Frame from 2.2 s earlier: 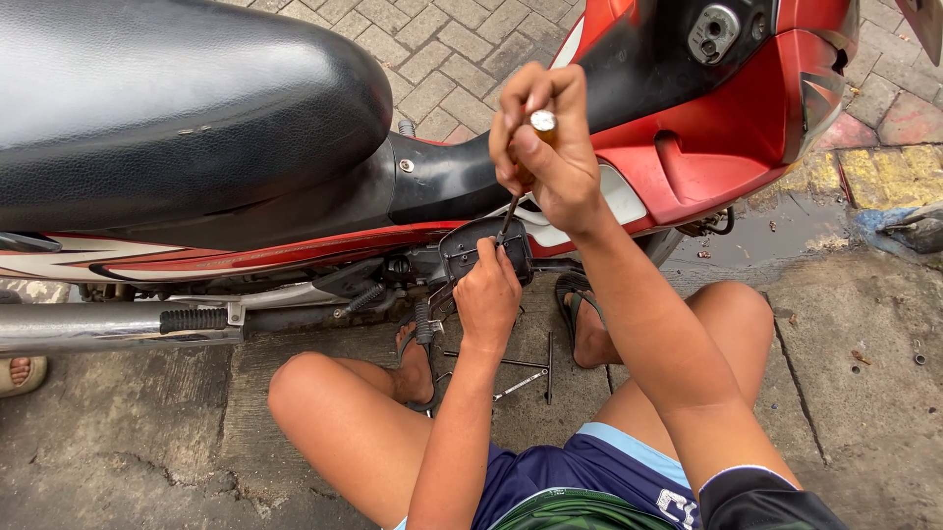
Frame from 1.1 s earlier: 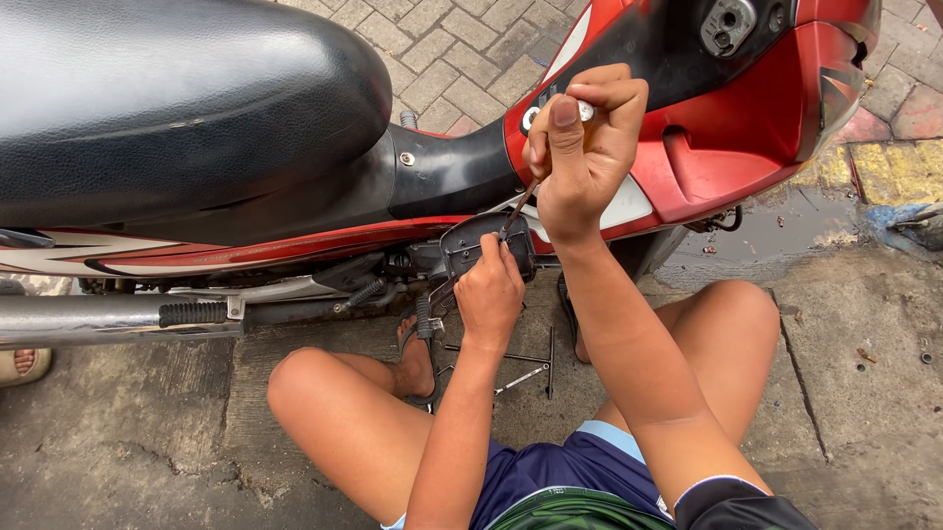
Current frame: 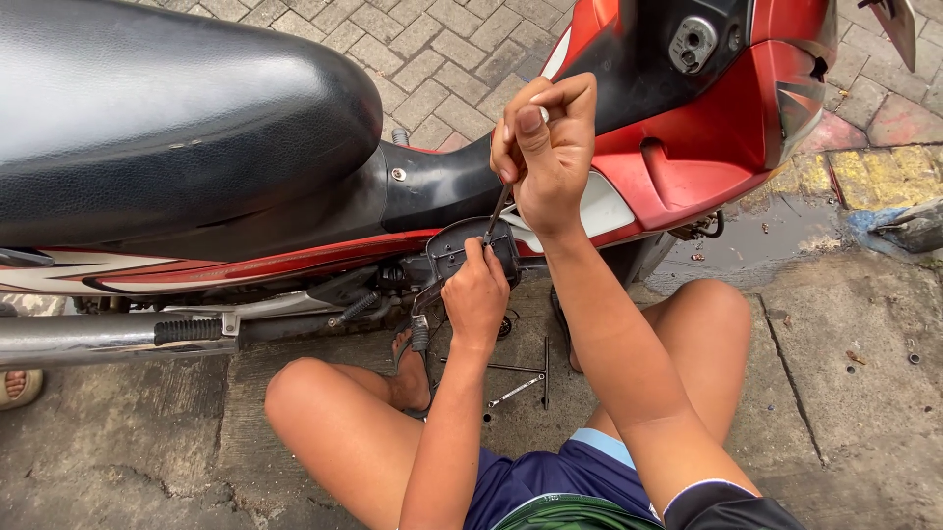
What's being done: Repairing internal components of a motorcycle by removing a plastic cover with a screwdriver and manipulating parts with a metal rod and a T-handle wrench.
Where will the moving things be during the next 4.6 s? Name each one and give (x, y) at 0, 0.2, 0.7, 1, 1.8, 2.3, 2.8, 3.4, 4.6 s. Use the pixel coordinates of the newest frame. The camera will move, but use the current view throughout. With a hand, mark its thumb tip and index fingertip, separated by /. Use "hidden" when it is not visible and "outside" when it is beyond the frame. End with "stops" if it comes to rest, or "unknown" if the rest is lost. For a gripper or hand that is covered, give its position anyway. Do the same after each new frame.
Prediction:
amber-handled screwdriver: (514, 168) (509, 163) (497, 155) (491, 136) (509, 149) (524, 144) (499, 157) (504, 145) (492, 156)
left hand: (487, 250)/(480, 252) (487, 249)/(481, 251) (488, 250)/(482, 252) (491, 251)/(485, 256) (474, 239)/(464, 242) (476, 241)/(470, 246) stops
right hand: (528, 108)/(539, 113) (527, 95)/(531, 105) (508, 105)/(498, 105) (461, 117)/(496, 111) (541, 87)/(530, 93) (562, 89)/(526, 95) (514, 98)/(514, 94) (531, 79)/(509, 77) (494, 93)/(506, 96)

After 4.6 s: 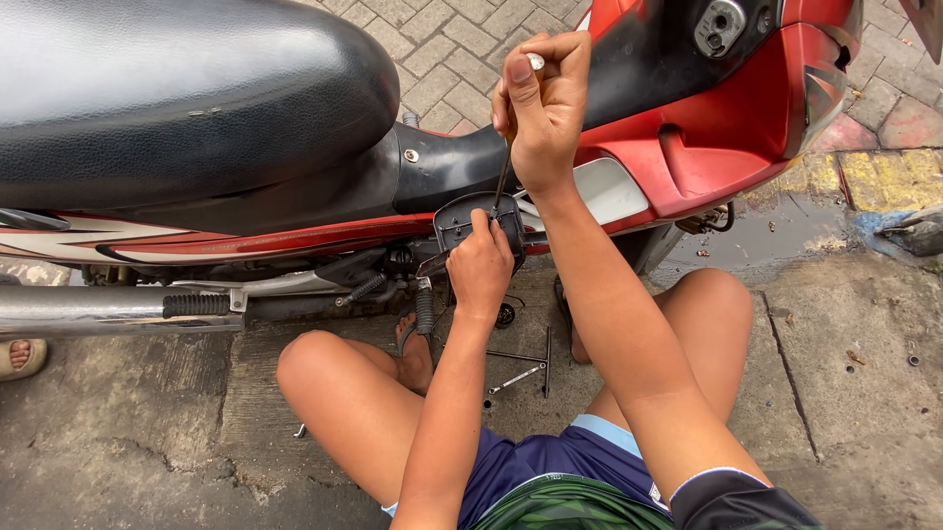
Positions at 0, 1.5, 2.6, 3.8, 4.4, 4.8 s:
amber-handled screwdriver: (514, 125) (507, 114) (513, 119) (515, 125) (532, 124) (530, 114)
right hand: (520, 59)/(531, 65) (529, 50)/(496, 58) (521, 55)/(511, 51) (517, 53)/(527, 61) (552, 56)/(551, 61) (561, 48)/(526, 56)

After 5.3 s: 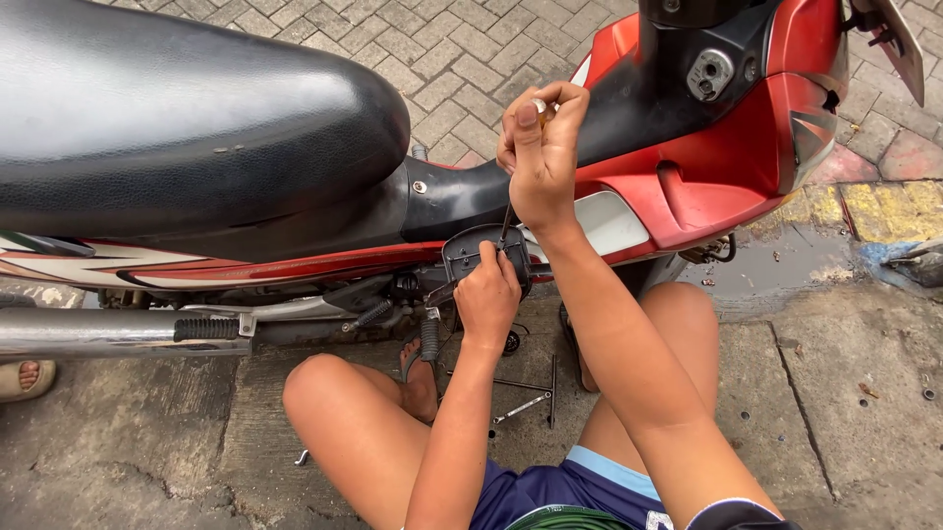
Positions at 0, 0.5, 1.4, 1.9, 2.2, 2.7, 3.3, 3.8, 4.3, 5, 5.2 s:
amber-handled screwdriver: (523, 162) (516, 158) (519, 166) (516, 156) (528, 148) (521, 164) (516, 159) (531, 146) (503, 162) (515, 156) (514, 162)
right hand: (528, 104)/(532, 109) (531, 100)/(513, 100) (522, 107)/(530, 106) (534, 99)/(504, 103) (514, 106)/(524, 96) (533, 104)/(520, 112) (520, 99)/(505, 89) (516, 101)/(536, 92) (495, 111)/(489, 95) (499, 109)/(502, 85) (519, 115)/(509, 81)

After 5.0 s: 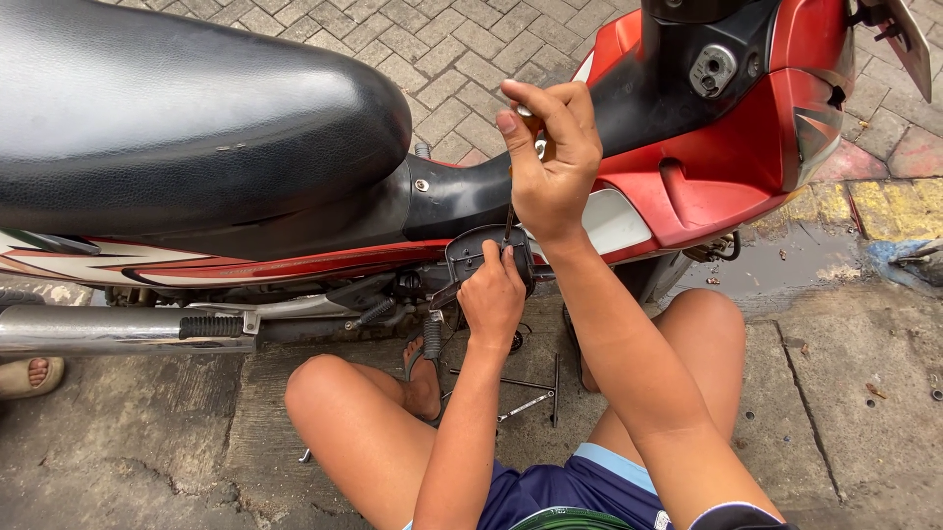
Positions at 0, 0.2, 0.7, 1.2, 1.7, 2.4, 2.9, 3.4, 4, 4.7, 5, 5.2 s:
amber-handled screwdriver: (520, 156) (519, 162) (531, 145) (525, 162) (528, 154) (523, 150) (551, 145) (544, 149) (549, 157) (557, 153) (585, 131) (547, 191)
right hand: (505, 109)/(508, 85) (524, 115)/(514, 81) (512, 117)/(515, 91) (545, 122)/(525, 90) (533, 109)/(546, 64) (515, 119)/(520, 73) (519, 123)/(542, 91) (533, 119)/(537, 85) (561, 123)/(586, 70) (576, 119)/(584, 72) (541, 118)/(555, 83) (529, 202)/(531, 191)

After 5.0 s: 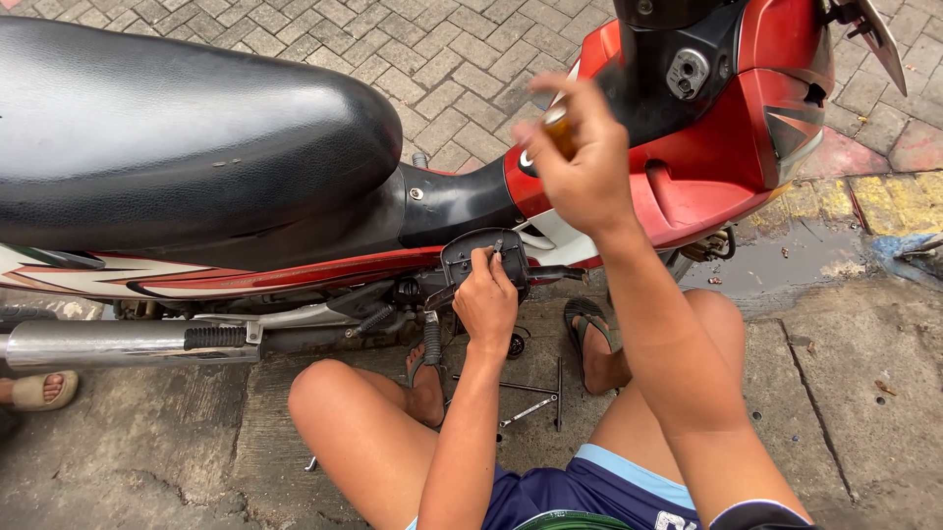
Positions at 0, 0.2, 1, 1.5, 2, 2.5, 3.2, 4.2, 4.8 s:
amber-handled screwdriver: (560, 135) (532, 196) (508, 229) (502, 235) (504, 232) (505, 232) (504, 231) (530, 203) (545, 160)
black plastic cover: (483, 265) (483, 262) (487, 266) (487, 267) (487, 267) (486, 267) (485, 268) (472, 260) (456, 254)
left hand: (494, 258)/(492, 257) (489, 254)/(490, 253) (498, 256)/(496, 256) (499, 259)/(498, 257) (498, 257)/(497, 256) (496, 256)/(496, 255) (492, 254)/(492, 253) (472, 239)/(462, 229) (447, 217)/(437, 206)
right hand: (517, 125)/(528, 91) (514, 207)/(517, 196) (509, 245)/(517, 240) (509, 249)/(509, 237) (507, 246)/(510, 235) (505, 248)/(513, 237) (510, 246)/(508, 236) (478, 207)/(486, 199) (515, 167)/(512, 160)

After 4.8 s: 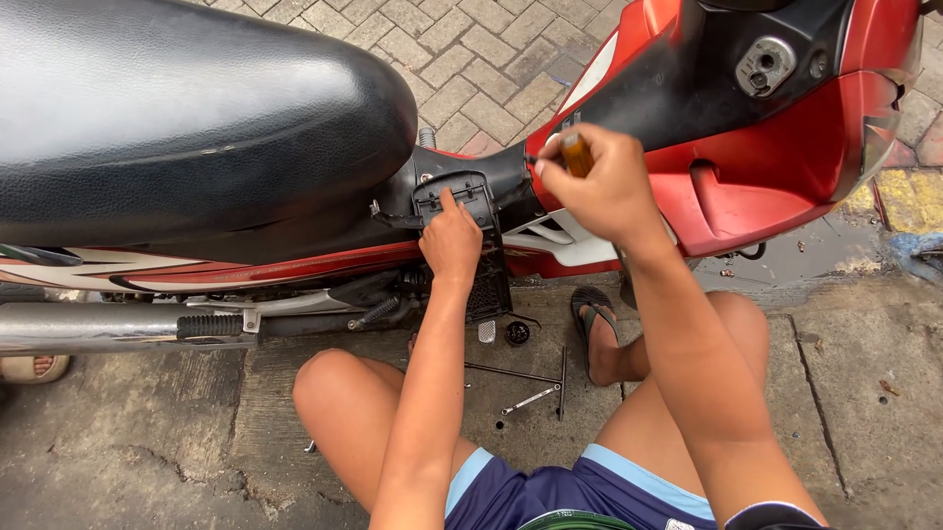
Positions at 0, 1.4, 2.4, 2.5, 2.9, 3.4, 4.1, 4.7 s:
amber-handled screwdriver: (579, 159) (551, 346) (544, 346) stops
small metal screw: hidden (489, 329) (502, 338) (502, 339) (505, 339) (503, 339) (507, 342) (513, 345)
left hand: (458, 207)/(446, 194) (490, 329)/(481, 323) (504, 339)/(495, 323) (505, 340)/(497, 323) (506, 343)/(502, 325) (503, 339)/(501, 326) (503, 339)/(504, 329) (510, 344)/(512, 330)
right hand: (544, 165)/(541, 156) (526, 347)/(527, 338) (519, 347)/(519, 339) stops

